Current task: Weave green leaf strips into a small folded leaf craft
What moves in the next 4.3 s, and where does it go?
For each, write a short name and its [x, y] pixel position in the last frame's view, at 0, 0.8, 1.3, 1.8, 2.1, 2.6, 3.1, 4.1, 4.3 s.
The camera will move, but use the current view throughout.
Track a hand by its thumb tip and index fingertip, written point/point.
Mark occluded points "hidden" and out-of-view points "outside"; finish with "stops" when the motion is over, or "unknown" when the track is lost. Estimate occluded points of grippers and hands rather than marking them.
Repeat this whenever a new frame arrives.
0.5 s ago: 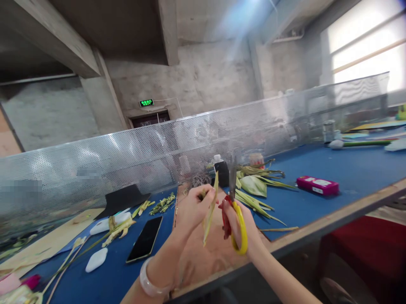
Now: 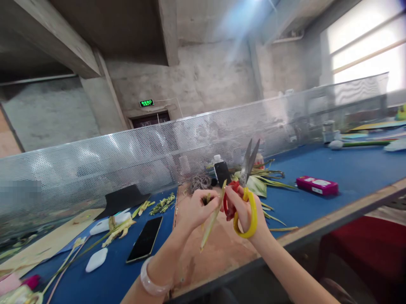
scissors with red and yellow handles: [242, 191] [246, 192] [245, 193] [229, 206] [227, 208] [228, 208] [229, 210] stops
bunch of green leaf strips: [214, 213] [211, 216] [217, 212] [213, 205] [212, 204] [214, 205] [214, 206] [213, 210] [212, 211]
left hand: [219, 199]/[219, 212] [221, 192]/[218, 204] [227, 196]/[220, 201] [218, 187]/[214, 190] [217, 185]/[214, 188] [220, 187]/[216, 190] [221, 188]/[217, 192] [224, 191]/[218, 195] [224, 192]/[219, 195]
right hand: [226, 186]/[230, 201] [228, 189]/[235, 201] [229, 189]/[234, 202] [222, 212]/[224, 212] [221, 217]/[221, 216] [221, 215]/[220, 216] [221, 214]/[220, 214] [223, 216]/[225, 219] [224, 217]/[225, 217]

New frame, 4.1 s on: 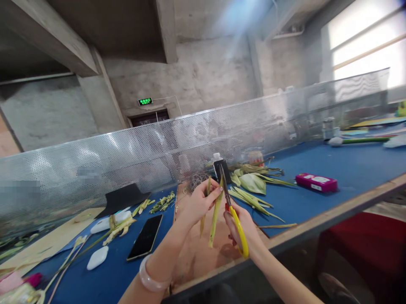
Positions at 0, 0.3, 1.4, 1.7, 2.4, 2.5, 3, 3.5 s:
scissors with red and yellow handles: [230, 209] [231, 208] [263, 190] [272, 193] [290, 199] [288, 198] [296, 202] [296, 202]
bunch of green leaf strips: [212, 208] [212, 208] [208, 198] [206, 194] [205, 195] stops
left hand: [223, 189]/[218, 193] [224, 190]/[218, 193] [209, 180]/[208, 184] [204, 181]/[204, 185] [203, 184]/[202, 189] [201, 184]/[201, 189] [201, 185]/[202, 189] [198, 186]/[199, 191]
right hand: [222, 213]/[225, 217] [223, 214]/[224, 215] [260, 196]/[266, 200] unknown

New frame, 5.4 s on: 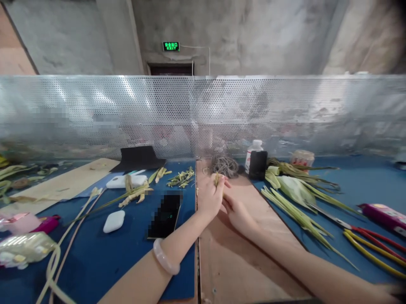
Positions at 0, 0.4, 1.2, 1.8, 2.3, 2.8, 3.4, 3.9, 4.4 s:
bunch of green leaf strips: [218, 182] [216, 193] [219, 200] [227, 200] [206, 189] [166, 176] [188, 185] [203, 191] [199, 188]
short piece of gray string: hidden hidden hidden hidden hidden [200, 175] [202, 167] [218, 189] [215, 179]
left hand: [221, 177]/[226, 183] [226, 182]/[224, 188] [235, 190]/[230, 201] [239, 196]/[237, 211] [214, 179]/[209, 194] [171, 164]/[168, 177] [196, 172]/[198, 180] [218, 184]/[218, 186] [210, 179]/[213, 182]
right hand: [221, 200]/[213, 194] [211, 218]/[207, 208] [207, 214]/[207, 213] unknown

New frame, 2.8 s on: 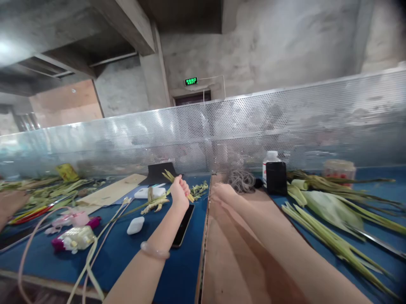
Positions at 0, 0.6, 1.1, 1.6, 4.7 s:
scissors with red and yellow handles: [387, 247] [387, 247] [387, 247] [387, 247] [262, 209]
bunch of green leaf strips: [179, 186] [198, 195] [211, 200] [208, 199] [203, 192]
short piece of gray string: [214, 187] [212, 179] [225, 199] [224, 190] [217, 196]
left hand: [183, 175]/[180, 187] [206, 183]/[208, 191] [225, 195]/[226, 196] [219, 190]/[222, 193] [219, 193]/[217, 177]
right hand: [213, 194]/[214, 190] [217, 174]/[214, 176] [228, 212]/[222, 212] [221, 249]/[214, 252] [260, 213]/[255, 215]

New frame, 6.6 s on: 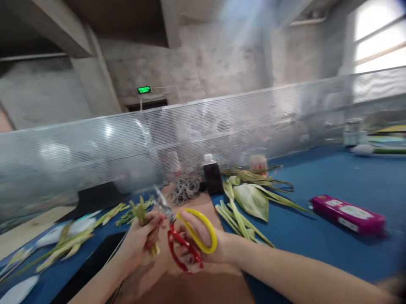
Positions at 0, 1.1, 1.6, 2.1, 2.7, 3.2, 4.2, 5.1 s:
scissors with red and yellow handles: hidden [158, 245] [159, 245] [156, 245] [157, 245] [184, 232] [145, 255] [145, 255]
bunch of green leaf strips: [145, 224] [147, 235] [149, 234] [150, 236] [150, 237] [139, 226] [143, 236] [142, 254]
short piece of gray string: [160, 225] [159, 232] [160, 232] [160, 233] [160, 235] [151, 213] [160, 220] [148, 243]
left hand: [163, 217]/[161, 224] [161, 224]/[162, 236] [162, 224]/[163, 236] [163, 226]/[165, 238] [164, 228]/[165, 241] [149, 213]/[155, 207] [154, 222]/[168, 215] [167, 242]/[160, 254]

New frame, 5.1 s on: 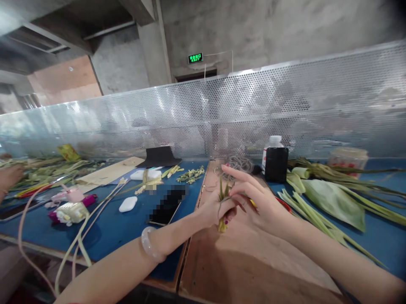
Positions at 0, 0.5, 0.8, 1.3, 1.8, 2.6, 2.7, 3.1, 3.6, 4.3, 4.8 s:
bunch of green leaf strips: [223, 204] [225, 204] [225, 202] [227, 206] [231, 200] [223, 197] [224, 196] [238, 200] [234, 195] [231, 188] [234, 185]
short piece of gray string: [227, 198] [231, 200] [226, 203] [216, 212] [228, 195] [233, 189] [235, 186] [241, 183] [235, 189] stops
left hand: [240, 202]/[233, 210] [246, 208]/[232, 214] [236, 217]/[233, 221] [242, 213]/[238, 212] [242, 197]/[237, 208] [238, 187]/[228, 200] [238, 187]/[227, 200] [245, 199]/[239, 202] [236, 198]/[236, 180] [234, 192]/[234, 198] [232, 189]/[233, 200]
right hand: [237, 196]/[229, 199] [243, 192]/[237, 191] [234, 203]/[230, 208] [232, 205]/[228, 210] [236, 194]/[231, 199] [251, 188]/[245, 186] [252, 193]/[243, 186] [259, 178]/[246, 168] [247, 195]/[240, 195] [244, 198]/[234, 192] [244, 193]/[237, 193]

